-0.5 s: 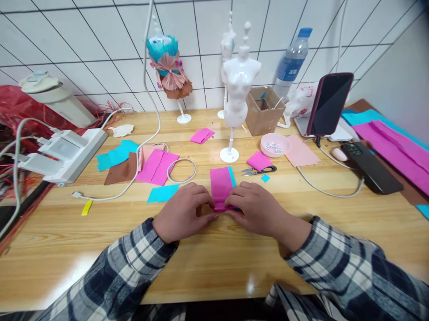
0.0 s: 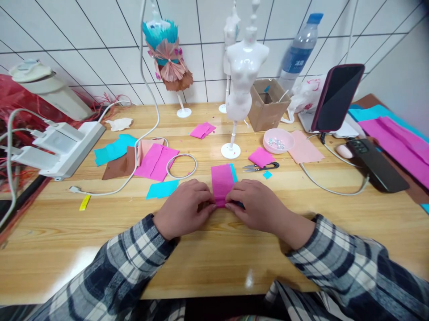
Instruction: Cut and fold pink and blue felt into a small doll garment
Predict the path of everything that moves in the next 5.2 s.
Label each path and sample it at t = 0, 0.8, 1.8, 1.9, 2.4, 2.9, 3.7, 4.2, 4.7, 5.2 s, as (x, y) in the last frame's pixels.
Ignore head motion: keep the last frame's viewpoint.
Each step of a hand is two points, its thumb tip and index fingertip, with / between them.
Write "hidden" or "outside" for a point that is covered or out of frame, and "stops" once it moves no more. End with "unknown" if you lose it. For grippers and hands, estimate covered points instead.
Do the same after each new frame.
left hand: (216, 205)/(214, 208) (221, 206)/(215, 206) (221, 207)/(215, 206) (221, 207)/(216, 206) (221, 207)/(216, 205) (219, 206)/(212, 202) (216, 193)/(211, 187) (205, 179)/(205, 181) (224, 203)/(211, 191) (225, 194)/(222, 200)
right hand: (228, 204)/(229, 206) (230, 204)/(231, 206) (243, 202)/(243, 205) (243, 201)/(244, 205) (241, 204)/(243, 205) (242, 203)/(248, 207) (236, 200)/(235, 200) (226, 200)/(228, 203) (231, 190)/(228, 191) (229, 191)/(226, 193)

